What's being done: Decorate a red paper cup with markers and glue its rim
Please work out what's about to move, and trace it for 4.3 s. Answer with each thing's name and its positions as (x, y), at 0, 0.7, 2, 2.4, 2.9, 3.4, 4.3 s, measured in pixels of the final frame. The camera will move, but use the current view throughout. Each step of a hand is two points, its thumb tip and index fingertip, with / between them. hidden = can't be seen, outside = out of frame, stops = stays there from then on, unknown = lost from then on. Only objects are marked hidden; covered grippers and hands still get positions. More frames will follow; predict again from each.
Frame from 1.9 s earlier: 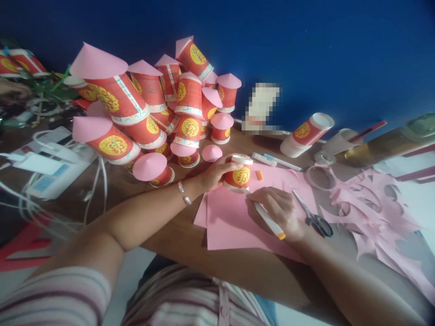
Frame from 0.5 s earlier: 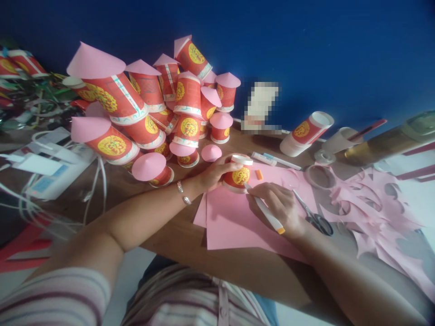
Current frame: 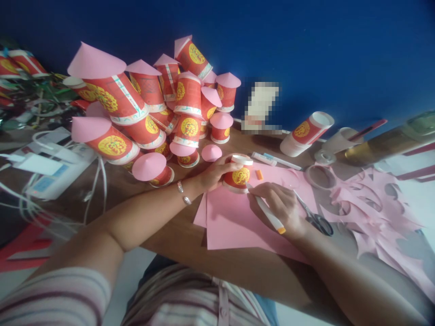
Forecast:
right hand: (252, 192)/(251, 196) (251, 195)/(249, 202) (255, 192)/(253, 200) (252, 194)/(250, 202) (250, 196)/(248, 204) (250, 197)/(247, 204) (247, 197)/(244, 200)

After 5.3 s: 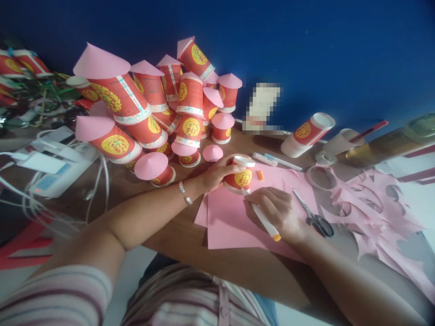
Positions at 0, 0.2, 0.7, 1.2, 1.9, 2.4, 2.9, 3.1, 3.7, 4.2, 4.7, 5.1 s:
white marker with orange end: (264, 219) (264, 219) (267, 223) (268, 218) (257, 222) (259, 222) (257, 225) (262, 223) (262, 219) stops
right hand: (250, 198)/(246, 203) (250, 197)/(247, 203) (251, 199)/(248, 205) (252, 198)/(248, 197) (242, 204)/(240, 203) (243, 203)/(241, 203) (241, 205)/(239, 205) (246, 202)/(242, 204) (246, 199)/(244, 202) stops

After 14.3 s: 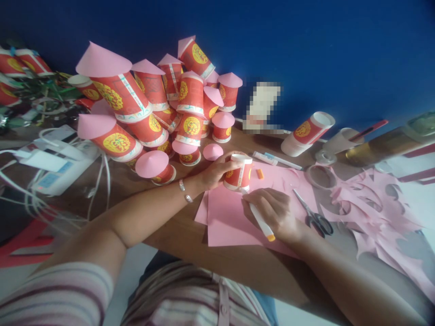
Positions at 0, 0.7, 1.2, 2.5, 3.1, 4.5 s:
right hand: (246, 197)/(245, 204) (245, 198)/(244, 204) (249, 197)/(247, 205) (246, 200)/(243, 203) (240, 207)/(236, 209) (248, 198)/(245, 200)

